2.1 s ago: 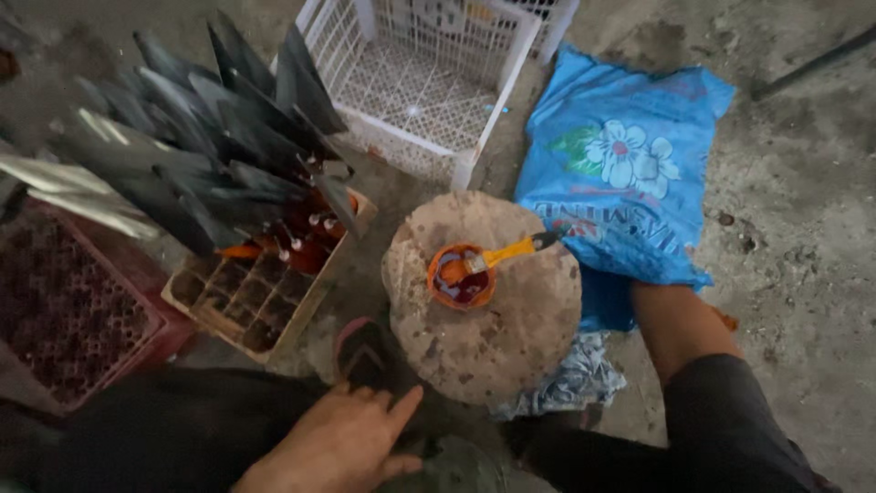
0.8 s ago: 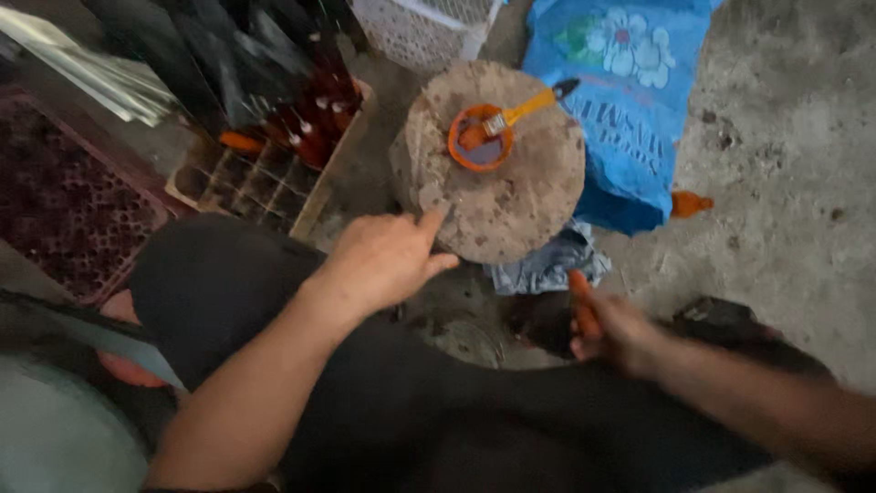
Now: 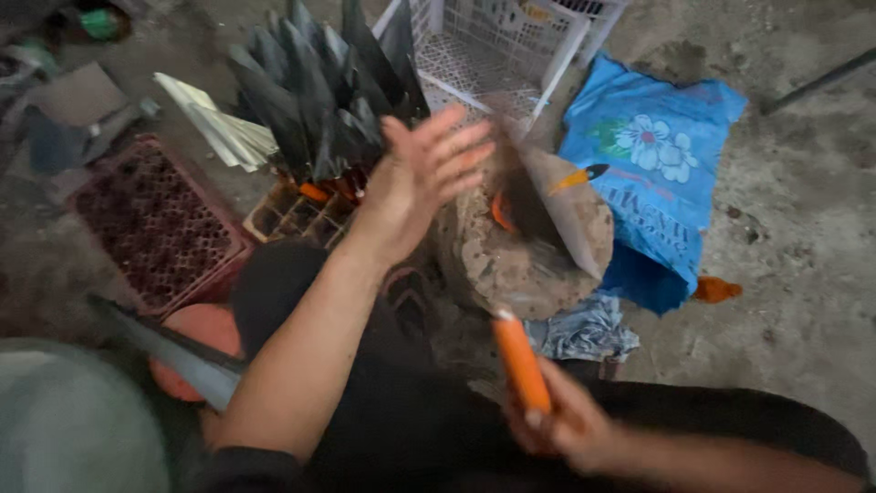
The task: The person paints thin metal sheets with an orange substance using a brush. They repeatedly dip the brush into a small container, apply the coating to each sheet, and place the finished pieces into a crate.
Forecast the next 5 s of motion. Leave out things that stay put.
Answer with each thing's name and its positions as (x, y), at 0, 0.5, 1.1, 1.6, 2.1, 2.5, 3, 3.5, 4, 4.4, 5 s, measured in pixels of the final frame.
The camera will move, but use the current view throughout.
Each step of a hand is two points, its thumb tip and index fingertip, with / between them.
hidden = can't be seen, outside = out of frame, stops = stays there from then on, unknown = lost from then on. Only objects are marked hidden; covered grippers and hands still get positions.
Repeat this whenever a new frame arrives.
paintbrush with yellow handle: (564, 182) (564, 182) (552, 190) (586, 179) (583, 183) (554, 188) (549, 193) (545, 191) (554, 197) (555, 193) (558, 187)
metal trowel with orange handle: (534, 240) (337, 152) (339, 159) (368, 161) (396, 163) (402, 164) (402, 164) (397, 164) (395, 164) (398, 166) (413, 185)
left hand: (397, 126)/(465, 112) (228, 129)/(258, 83) (245, 139)/(258, 104) (290, 139)/(302, 107) (344, 142)/(349, 112) (353, 142)/(356, 108) (350, 141)/(354, 107) (341, 140)/(344, 107) (339, 138)/(318, 101) (349, 141)/(316, 102) (337, 147)/(312, 104)
right hand: (526, 414)/(504, 376) (575, 211)/(571, 219) (564, 181)/(568, 177) (628, 169)/(618, 172) (620, 177)/(611, 177) (593, 182)/(583, 182) (583, 187)/(576, 188) (582, 185)/(576, 185) (563, 192)/(571, 187) (560, 187)/(569, 186) (592, 187)/(588, 185)

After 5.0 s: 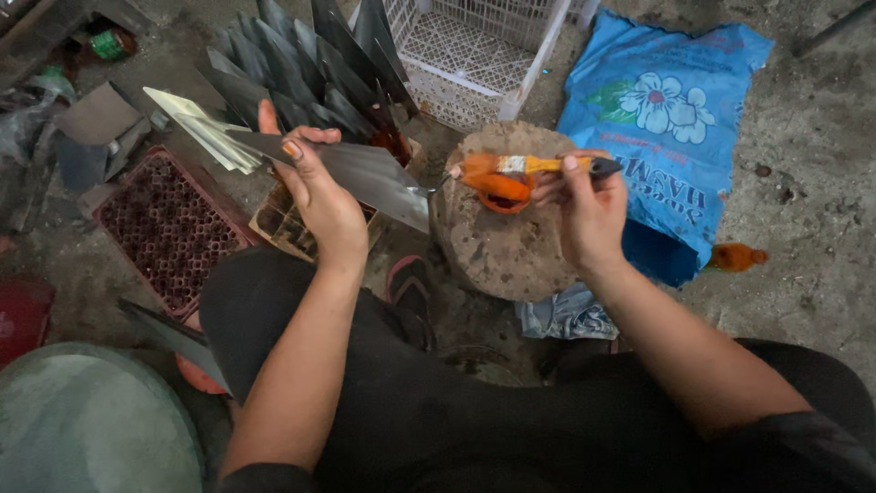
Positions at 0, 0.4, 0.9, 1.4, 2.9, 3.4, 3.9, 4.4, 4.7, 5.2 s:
paintbrush with yellow handle: (538, 164) (547, 164) (537, 175) (529, 178) (537, 178) (527, 179) (545, 169) (529, 165) stops
metal trowel with orange handle: (376, 178) (375, 183) (373, 186) (370, 178) (379, 158) (374, 149) (376, 153) (385, 136) (391, 130) (384, 131)
left hand: (286, 148)/(264, 105) (277, 148)/(286, 117) (273, 144)/(286, 141) (265, 140)/(273, 136) (271, 106)/(275, 109) (259, 106)/(249, 77) (267, 114)/(257, 98) (285, 105)/(259, 73) (302, 111)/(267, 72) (301, 113)/(265, 71)
right hand: (571, 162)/(568, 159) (574, 161)/(574, 160) (555, 171)/(559, 170) (529, 181)/(542, 173) (551, 176)/(553, 176) (528, 186)/(538, 177) (561, 157)/(564, 160) (561, 160)/(558, 159) (566, 160)/(564, 158) (567, 155)/(565, 155)

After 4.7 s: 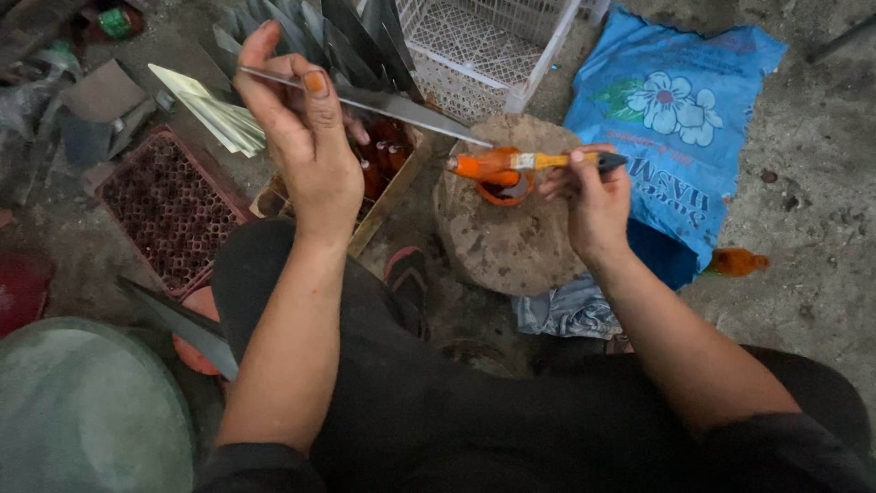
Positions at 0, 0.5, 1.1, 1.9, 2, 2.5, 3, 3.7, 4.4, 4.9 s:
paintbrush with yellow handle: (543, 160) (545, 156) (547, 162) (556, 145) (549, 151) (540, 153) (552, 151) (534, 172) (544, 149) (545, 155)
metal trowel with orange handle: (404, 112) (397, 113) (393, 111) (391, 107) (391, 108) (399, 108) (399, 109) (399, 106) (380, 103) (375, 106)
left hand: (316, 89)/(283, 48) (315, 90)/(281, 46) (306, 95)/(281, 54) (299, 81)/(278, 48) (298, 82)/(279, 48) (315, 82)/(290, 44) (329, 83)/(302, 42) (329, 66)/(323, 66) (309, 61)/(319, 57) (285, 64)/(298, 59)
right hand: (576, 154)/(574, 152) (578, 149)/(575, 149) (568, 155)/(570, 156) (570, 141)/(573, 142) (559, 150)/(566, 146) (560, 142)/(560, 145) (579, 141)/(572, 145) (536, 172)/(546, 163) (583, 142)/(577, 144) (576, 147)/(572, 149)

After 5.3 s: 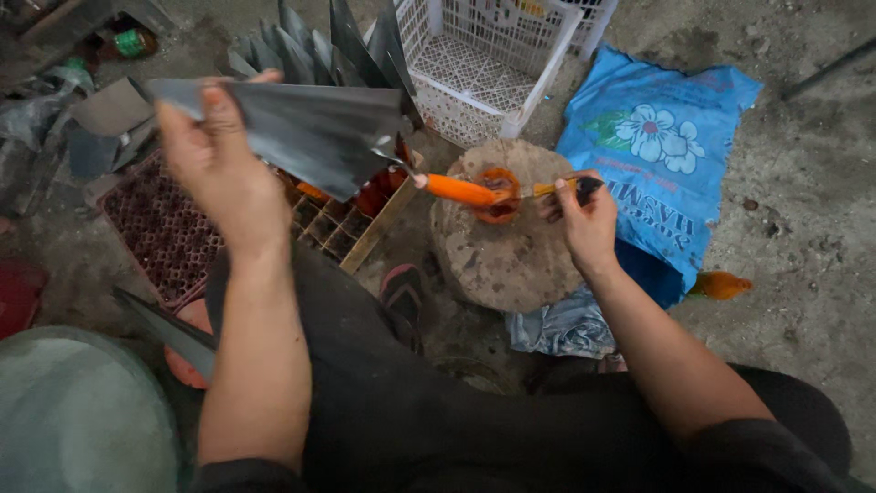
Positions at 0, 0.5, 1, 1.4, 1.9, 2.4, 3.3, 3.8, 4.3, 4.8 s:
paintbrush with yellow handle: (545, 189) (542, 183) (545, 178) (548, 179) (551, 175) (567, 170) (562, 169) (553, 172) (544, 178) (538, 180)
metal trowel with orange handle: (335, 137) (303, 146) (285, 145) (177, 142) (154, 202) (184, 186) (204, 134) (207, 134) (225, 126) (231, 131)
left hand: (214, 95)/(221, 90) (159, 118)/(163, 103) (141, 122)/(145, 106) outside (51, 194)/(55, 185) (125, 174)/(133, 166) (195, 135)/(188, 130) (210, 152)/(204, 152) (224, 142)/(225, 139) (226, 147)/(227, 141)
right hand: (560, 181)/(563, 183) (557, 182)/(560, 181) (573, 178)/(572, 177) (579, 178)/(584, 176) (587, 180)/(587, 186) (600, 178)/(592, 179) (594, 173)/(587, 177) (580, 173)/(576, 178) (574, 179)/(569, 184) (565, 177)/(561, 185)

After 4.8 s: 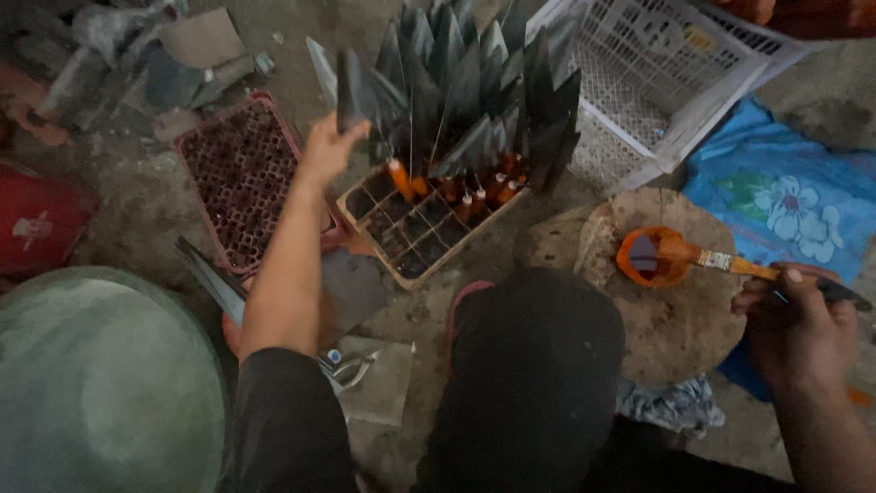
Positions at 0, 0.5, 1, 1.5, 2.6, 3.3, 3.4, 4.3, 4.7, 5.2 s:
paintbrush with yellow handle: (743, 266) (739, 265) (745, 263) (754, 265) (793, 261) outside outside outside outside outside
metal trowel with orange handle: (372, 107) (372, 116) (369, 143) (380, 123) (389, 110) (382, 104) stops
left hand: (366, 124)/(366, 116) (365, 131)/(362, 130) (380, 148)/(340, 105) (379, 84)/(334, 81) (388, 76)/(330, 70) (710, 368)/(700, 353) (737, 443)/(726, 440) (736, 341)/(725, 342) (718, 351)/(708, 351) (813, 349)/(797, 348)
right hand: (786, 275)/(777, 282) (782, 276)/(777, 279) (789, 277)/(782, 279) (798, 279)/(788, 282) (833, 276)/(830, 271) outside outside outside outside outside

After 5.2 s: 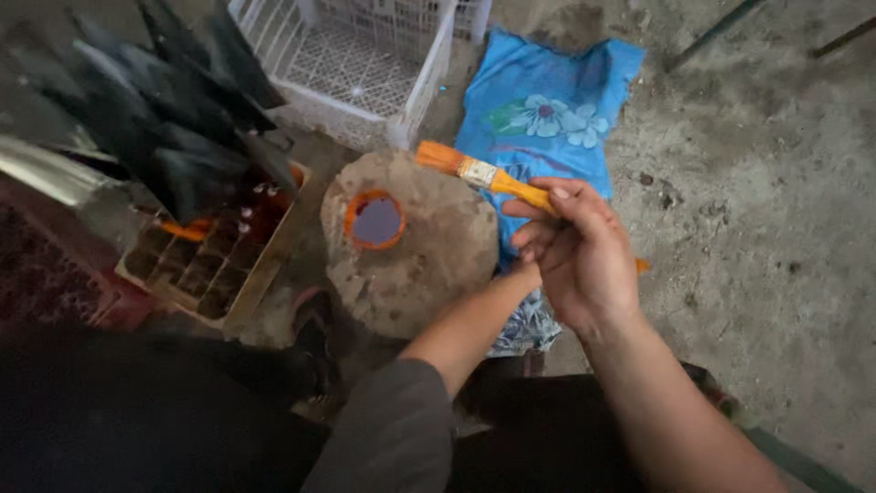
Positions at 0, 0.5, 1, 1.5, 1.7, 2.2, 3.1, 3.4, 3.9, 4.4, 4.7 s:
paintbrush with yellow handle: (504, 182) (521, 197) (564, 186) (580, 216) (587, 230) (458, 205) (423, 224) (392, 235) (386, 234) (389, 223) (399, 220)
metal trowel with orange handle: hidden hidden (536, 348) (438, 377) (371, 194) (423, 85) outside outside (46, 235) (135, 233) (157, 236)
left hand: (570, 261)/(565, 264) (546, 287)/(538, 289) (538, 375)/(524, 385) outside (335, 411)/(342, 395) (381, 300)/(376, 276) outside outside outside outside/(24, 121) outside/(52, 140)
right hand: (562, 198)/(539, 190) (582, 206)/(558, 197) (629, 215)/(611, 198) (704, 276)/(661, 268) (573, 262)/(547, 255) (405, 265)/(414, 243) (426, 265)/(438, 230) (412, 249)/(412, 239) (393, 233)/(395, 225) (417, 209)/(418, 212) (438, 215)/(431, 218)

